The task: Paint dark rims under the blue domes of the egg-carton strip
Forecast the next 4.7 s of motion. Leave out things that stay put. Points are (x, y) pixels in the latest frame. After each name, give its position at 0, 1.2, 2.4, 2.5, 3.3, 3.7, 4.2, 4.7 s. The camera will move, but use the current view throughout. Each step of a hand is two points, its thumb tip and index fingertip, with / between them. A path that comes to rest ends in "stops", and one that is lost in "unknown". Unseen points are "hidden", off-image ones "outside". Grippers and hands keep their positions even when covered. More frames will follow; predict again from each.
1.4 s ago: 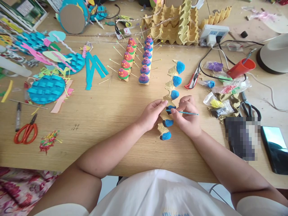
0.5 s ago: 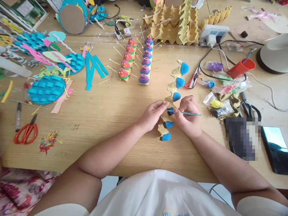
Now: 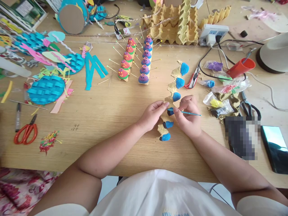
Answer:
egg-carton strip with blue domes: (173, 102) (172, 101) (169, 99) (169, 99) (168, 98) stops
left hand: (170, 101)/(167, 110) (170, 100)/(168, 107) (166, 96)/(166, 103) (166, 95)/(166, 103) (162, 96)/(168, 101) (161, 97)/(169, 100) (162, 100)/(166, 102) (162, 101)/(166, 102)
right hand: (174, 108)/(178, 113) (172, 110)/(177, 115) (170, 110)/(175, 115) stops

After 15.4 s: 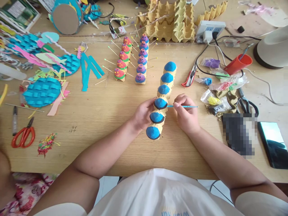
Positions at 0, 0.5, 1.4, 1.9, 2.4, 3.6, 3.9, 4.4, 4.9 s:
egg-carton strip with blue domes: (162, 97) (163, 96) (163, 96) (161, 93) (161, 94) (168, 92) (167, 93) stops
left hand: (158, 98)/(160, 103) (157, 97)/(163, 96) (157, 97)/(163, 97) (155, 94)/(162, 95) (154, 95)/(160, 93) (165, 98)/(165, 100) (163, 95)/(164, 101) (161, 94)/(164, 100) (158, 95)/(161, 101)
right hand: (173, 103)/(176, 108) (169, 106)/(173, 110) (170, 105)/(173, 109) (179, 95)/(172, 100) (166, 106)/(167, 106) (175, 99)/(170, 104) (173, 101)/(172, 107) (172, 101)/(171, 106) (171, 102)/(170, 108)

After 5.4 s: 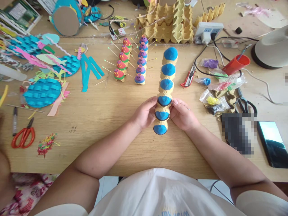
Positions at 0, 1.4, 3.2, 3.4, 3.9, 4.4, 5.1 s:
right hand: (173, 99)/(170, 105) (169, 102)/(169, 104) (172, 100)/(174, 104) (171, 104)/(172, 106) stops

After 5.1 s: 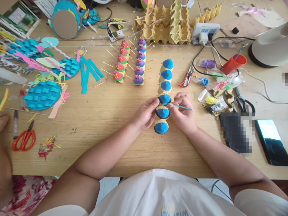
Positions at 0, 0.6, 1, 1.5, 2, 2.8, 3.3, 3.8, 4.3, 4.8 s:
thin blue paintbrush: (178, 106) (180, 106) (180, 106) (180, 105) (180, 105) (180, 106) (185, 101) (183, 106) (183, 103) (181, 102)
right hand: (167, 105)/(172, 107) (170, 104)/(172, 107) (171, 104)/(173, 106) (170, 104)/(173, 106) (171, 104)/(174, 107) (171, 103)/(174, 107) (179, 96)/(178, 101) (173, 98)/(172, 101) (171, 101)/(177, 102) (169, 102)/(175, 102)

